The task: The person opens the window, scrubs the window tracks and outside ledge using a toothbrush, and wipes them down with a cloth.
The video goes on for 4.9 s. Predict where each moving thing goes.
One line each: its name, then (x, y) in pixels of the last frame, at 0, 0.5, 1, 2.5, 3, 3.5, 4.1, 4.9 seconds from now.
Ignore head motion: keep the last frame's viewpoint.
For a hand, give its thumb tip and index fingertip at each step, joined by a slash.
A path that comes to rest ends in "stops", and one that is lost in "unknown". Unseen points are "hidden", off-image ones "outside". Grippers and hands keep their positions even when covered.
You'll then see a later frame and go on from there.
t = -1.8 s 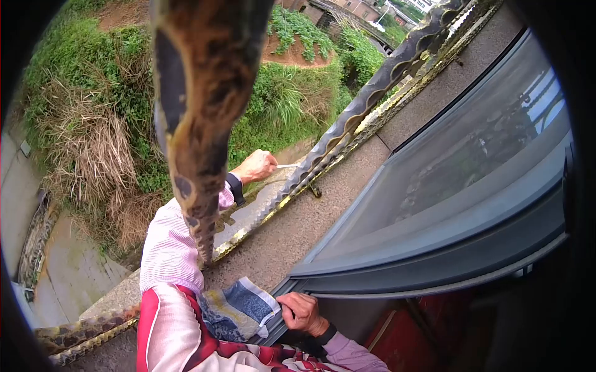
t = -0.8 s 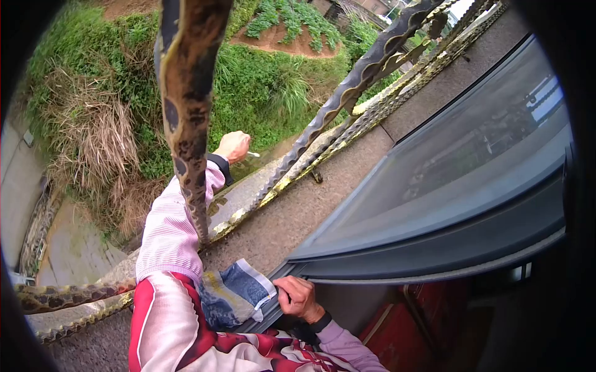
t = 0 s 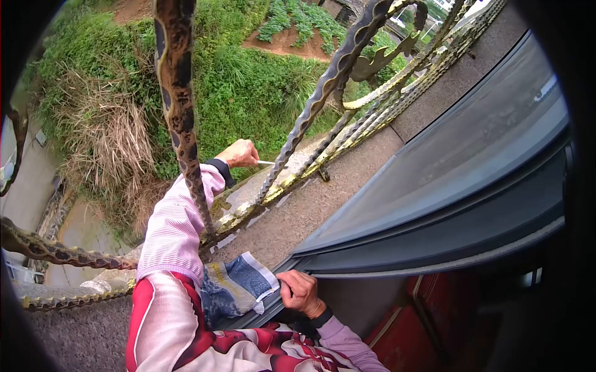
white toothbrush: (264, 163) (256, 158) (253, 159) (215, 172) (208, 142) (162, 140) (154, 340) (204, 358)
blue patterned cloth: (237, 287) (237, 287) (237, 287) (237, 287) (237, 287) (237, 287) (217, 295) (170, 314)
left hand: (250, 161)/(251, 158) (243, 162)/(244, 156) (243, 159)/(242, 157) (199, 170)/(198, 167) (195, 148)/(190, 145) (167, 156)/(168, 161) (183, 332)/(179, 320) (208, 359)/(207, 358)
right hand: (286, 282)/(281, 276) (287, 282)/(281, 276) (287, 283)/(281, 276) (287, 283)/(282, 277) (285, 284)/(282, 277) (209, 324)/(200, 291) (237, 290)/(233, 275) (181, 320)/(162, 303)

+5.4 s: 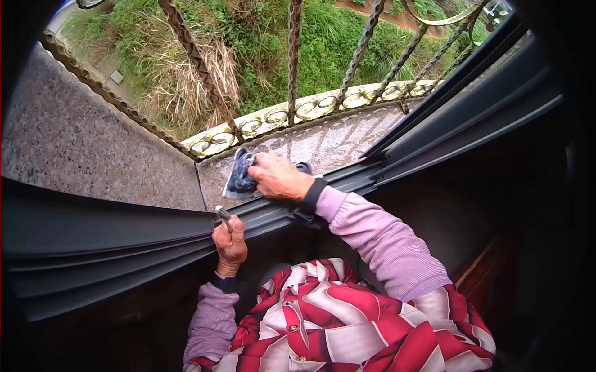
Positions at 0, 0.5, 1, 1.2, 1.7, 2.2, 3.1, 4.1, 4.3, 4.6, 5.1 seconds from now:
white toothbrush: (226, 219) (229, 221) (227, 219) (227, 219) (231, 218) (222, 212) (187, 233) (248, 189) (241, 191) (224, 202) (241, 197)
blue patterned cloth: (250, 174) (299, 145) (226, 186) (239, 173) (275, 163) (300, 165) (272, 210) (291, 195) (289, 195) (265, 199) (282, 195)
left hand: (238, 220)/(239, 230) (238, 219)/(239, 230) (237, 220)/(238, 230) (238, 221)/(240, 225) (241, 220)/(240, 225) (239, 215)/(242, 218) (239, 245)/(221, 232) (273, 212)/(254, 207) (271, 210)/(253, 208) (262, 213)/(245, 210) (272, 212)/(250, 211)
right hand: (262, 182)/(259, 174) (296, 153)/(301, 141) (237, 184)/(224, 184) (250, 163)/(234, 156) (292, 160)/(283, 150) (324, 173)/(316, 137) (317, 211)/(312, 190) (331, 185)/(341, 171) (323, 181)/(330, 167) (291, 197)/(290, 174) (321, 184)/(328, 173)

